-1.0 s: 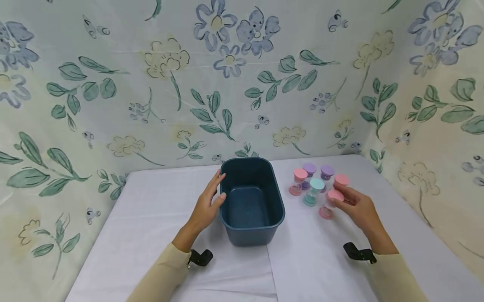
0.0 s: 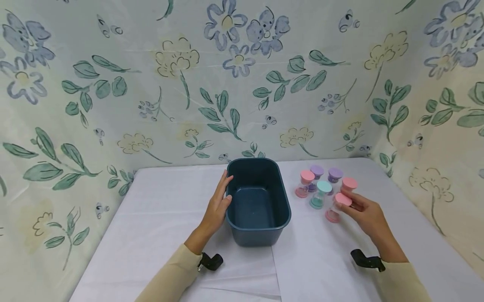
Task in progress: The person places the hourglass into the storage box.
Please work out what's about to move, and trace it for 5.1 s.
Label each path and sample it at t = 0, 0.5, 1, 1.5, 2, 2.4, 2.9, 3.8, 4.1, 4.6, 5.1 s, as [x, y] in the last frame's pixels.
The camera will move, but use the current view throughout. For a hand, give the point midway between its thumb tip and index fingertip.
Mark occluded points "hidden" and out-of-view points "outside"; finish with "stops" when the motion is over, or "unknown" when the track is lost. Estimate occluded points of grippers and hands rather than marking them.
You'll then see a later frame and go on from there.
pink hourglass: [337, 208] [337, 207] [339, 204] [339, 199] [337, 193] [328, 188] [313, 183] [298, 180] [288, 182] [272, 190] [263, 192]
right hand: [345, 196] [345, 196] [348, 194] [349, 188] [346, 181] [336, 177] [320, 173] [305, 168] [294, 171] [276, 180] [265, 182]

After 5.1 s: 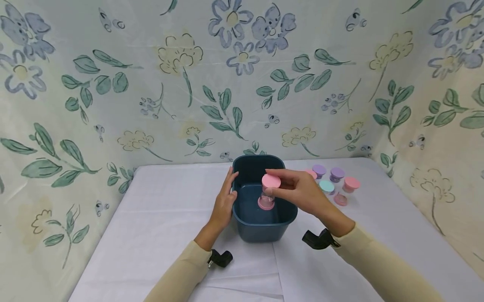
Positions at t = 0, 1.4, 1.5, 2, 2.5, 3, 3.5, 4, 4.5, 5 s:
pink hourglass: [268, 191] [254, 204] [252, 205] [252, 208] [251, 211] stops
right hand: [270, 182] [253, 198] [253, 200] [252, 206] [250, 211] [251, 213] [251, 215] [251, 215] [249, 214] [248, 210]

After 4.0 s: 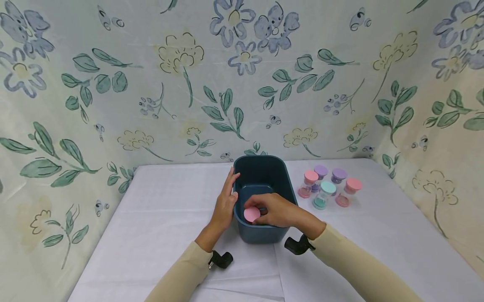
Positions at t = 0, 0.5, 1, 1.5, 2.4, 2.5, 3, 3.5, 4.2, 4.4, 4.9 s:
right hand: [252, 217] [251, 216] [250, 212] [251, 209] [261, 191] [265, 188] [286, 176] [306, 171] [329, 165] [335, 166] [349, 167]

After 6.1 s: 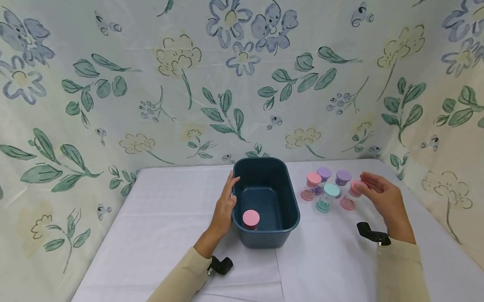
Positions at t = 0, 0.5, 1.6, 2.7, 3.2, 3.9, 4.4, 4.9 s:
pink hourglass: [353, 195] [354, 194] [354, 196] [357, 191] [358, 185] [355, 181] [355, 178] [350, 175]
right hand: [366, 178] [361, 183] [362, 186] [366, 180] [367, 174] [366, 170] [366, 167] [362, 165]

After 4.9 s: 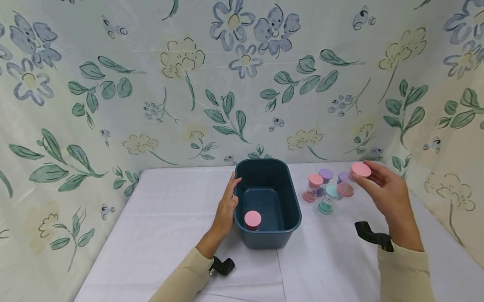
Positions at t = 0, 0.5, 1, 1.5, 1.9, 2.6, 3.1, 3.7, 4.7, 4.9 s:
pink hourglass: [353, 180] [344, 178] [333, 178] [319, 176] [315, 174] [300, 173] [288, 177] [279, 181] [269, 188] [267, 187]
right hand: [364, 167] [354, 168] [341, 169] [327, 167] [325, 164] [309, 164] [293, 168] [283, 172] [271, 182] [270, 182]

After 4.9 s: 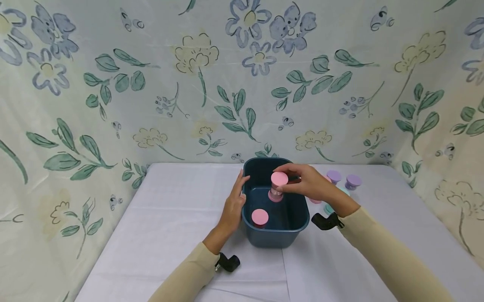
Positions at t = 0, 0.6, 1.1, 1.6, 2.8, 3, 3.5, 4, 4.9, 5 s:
pink hourglass: [278, 186] [270, 188] [266, 193] [266, 197] [260, 200] stops
right hand: [280, 182] [274, 183] [269, 188] [268, 193] [262, 198] [262, 198] [261, 198] [261, 197] [266, 194] [267, 193]

